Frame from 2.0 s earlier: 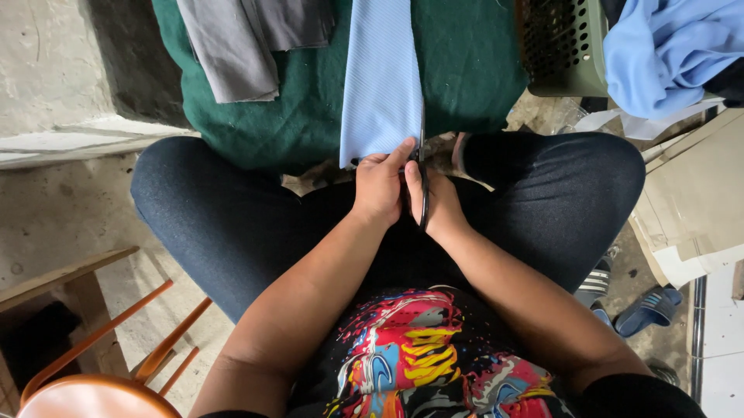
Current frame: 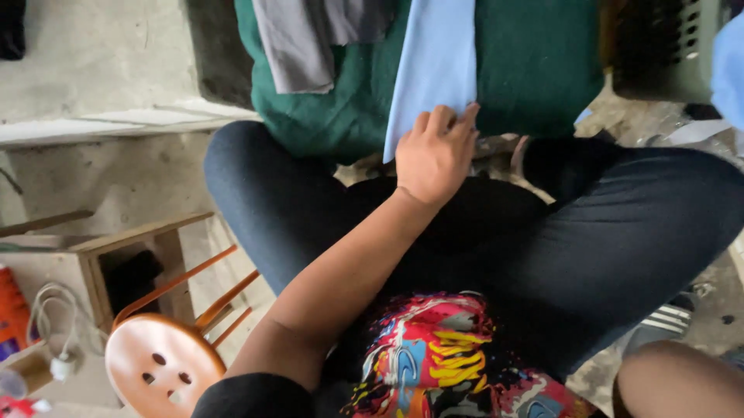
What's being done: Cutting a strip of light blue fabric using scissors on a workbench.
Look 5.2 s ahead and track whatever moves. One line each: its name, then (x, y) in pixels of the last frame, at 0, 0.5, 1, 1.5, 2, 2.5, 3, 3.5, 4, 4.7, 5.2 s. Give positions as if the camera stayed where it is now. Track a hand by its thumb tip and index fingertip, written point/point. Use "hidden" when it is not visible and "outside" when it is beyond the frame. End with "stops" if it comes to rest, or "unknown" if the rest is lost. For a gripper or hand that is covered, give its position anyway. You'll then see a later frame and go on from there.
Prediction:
black-handled scissors: hidden hidden (735, 191) (511, 109) (481, 112) (497, 114) (511, 107) (510, 104) (552, 146) (539, 144) (538, 144)
left hand: (476, 133)/(478, 111) (491, 177)/(483, 188) (469, 193)/(467, 182) (396, 151)/(379, 142) (384, 153)/(390, 146) (387, 159)/(393, 147) (399, 149)/(394, 153) (432, 135)/(433, 153) (429, 142)/(444, 131) (449, 143)/(452, 152) (450, 144)/(452, 151)

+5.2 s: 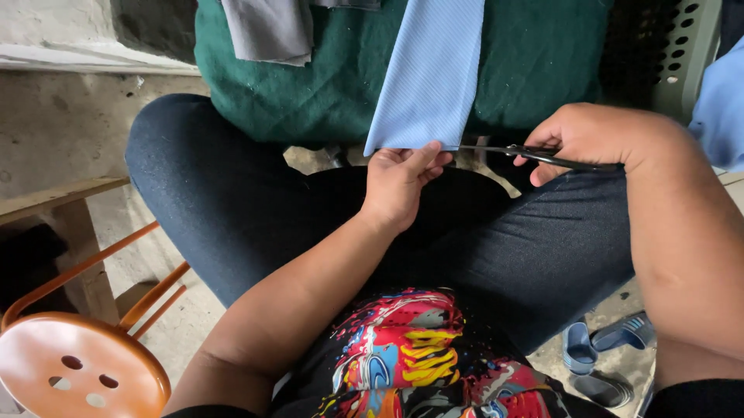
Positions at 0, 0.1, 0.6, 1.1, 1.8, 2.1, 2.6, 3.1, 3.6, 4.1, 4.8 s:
right hand: (531, 184)/(518, 165) (527, 184)/(518, 166) (522, 184)/(523, 173) (523, 176)/(558, 168) (536, 175)/(544, 177) (535, 175)/(535, 171) (530, 177)/(530, 172) (524, 180)/(531, 176) (521, 178)/(529, 176) (525, 175)/(526, 179) (540, 159)/(529, 181)

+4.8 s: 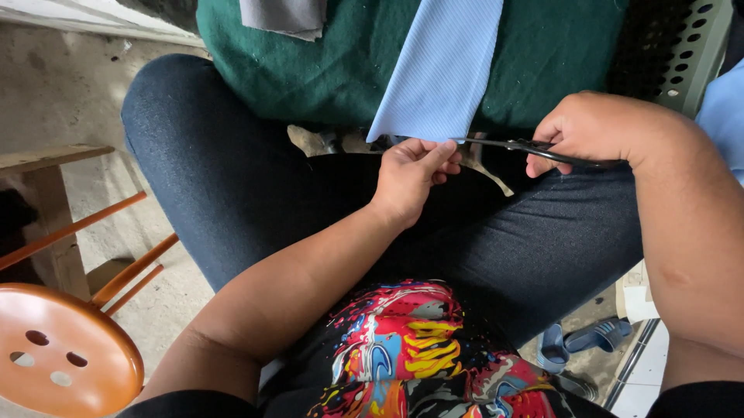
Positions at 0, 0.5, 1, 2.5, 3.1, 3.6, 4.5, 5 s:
black-handled scissors: (523, 146) (523, 147) (522, 146) (508, 143) (508, 145) (508, 142) (500, 143) (500, 142)
right hand: (546, 157)/(532, 179) (547, 156)/(531, 178) (534, 165)/(533, 178) (510, 176)/(533, 173) (516, 175)/(529, 179) (513, 179)/(524, 171) (500, 179)/(533, 170) (500, 177)/(531, 171)

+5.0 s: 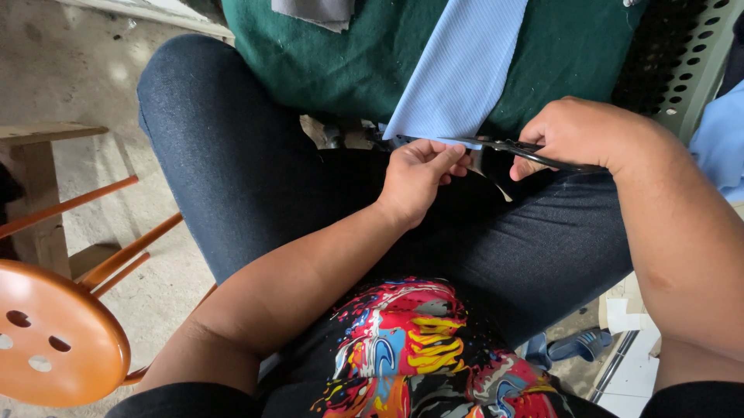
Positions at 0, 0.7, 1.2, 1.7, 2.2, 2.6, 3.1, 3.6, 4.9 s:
left hand: (462, 147)/(462, 154) (462, 147)/(463, 155) (449, 144)/(446, 148) (437, 141)/(438, 145) (431, 136)/(429, 149) (430, 137)/(429, 146) (433, 140)/(434, 147) stops
right hand: (510, 180)/(540, 177) (509, 180)/(548, 174) (508, 178)/(549, 171) (508, 178)/(544, 174) (507, 182)/(546, 175) (500, 179)/(541, 178) stops

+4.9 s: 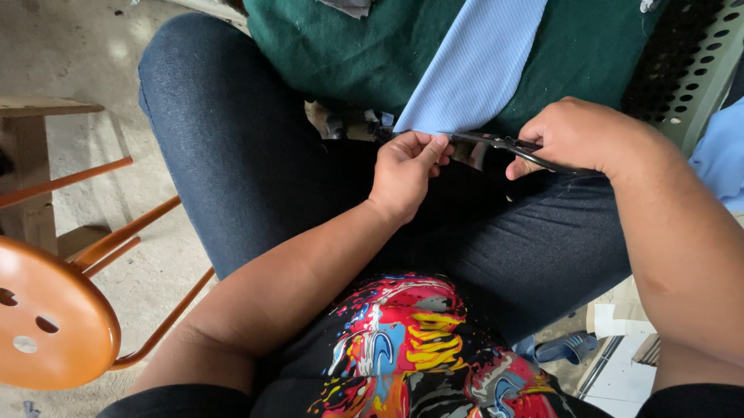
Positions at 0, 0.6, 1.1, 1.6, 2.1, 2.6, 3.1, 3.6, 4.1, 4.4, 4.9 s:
left hand: (445, 139)/(446, 144) (447, 139)/(447, 146) (447, 139)/(448, 147) (449, 139)/(450, 148) (413, 138)/(420, 141) (404, 118)/(405, 133) (402, 115)/(405, 130) (423, 128)/(413, 120) stops
right hand: (505, 179)/(546, 171) (507, 179)/(551, 170) (507, 182)/(537, 176) (499, 181)/(533, 173) (502, 176)/(540, 169) (501, 174)/(539, 168) (501, 172)/(525, 170) (499, 173)/(529, 172) (498, 173)/(529, 172) (498, 171)/(532, 171) (499, 174)/(545, 166)

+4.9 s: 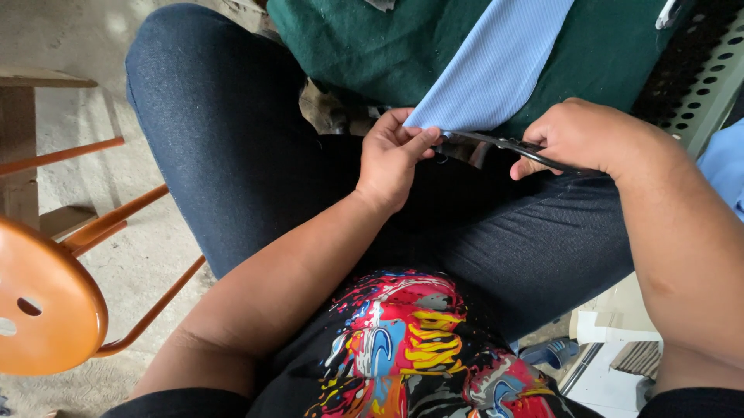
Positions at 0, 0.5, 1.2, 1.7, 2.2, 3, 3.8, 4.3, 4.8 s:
black-handled scissors: (513, 145) (514, 144) (507, 142) (502, 142) (502, 143) (504, 143) (502, 142) (495, 141) (493, 144)
left hand: (437, 129)/(426, 115) (434, 129)/(425, 117) (434, 128)/(422, 115) (435, 129)/(421, 115) (438, 132)/(421, 114) (437, 134)/(426, 120) (421, 125)/(426, 132) stops
right hand: (508, 178)/(556, 172) (511, 179)/(538, 176) (500, 176)/(541, 174) (495, 176)/(530, 174) (495, 178)/(539, 170) (500, 178)/(547, 169) (496, 179)/(529, 174) (489, 179)/(522, 174) (485, 182)/(523, 171)

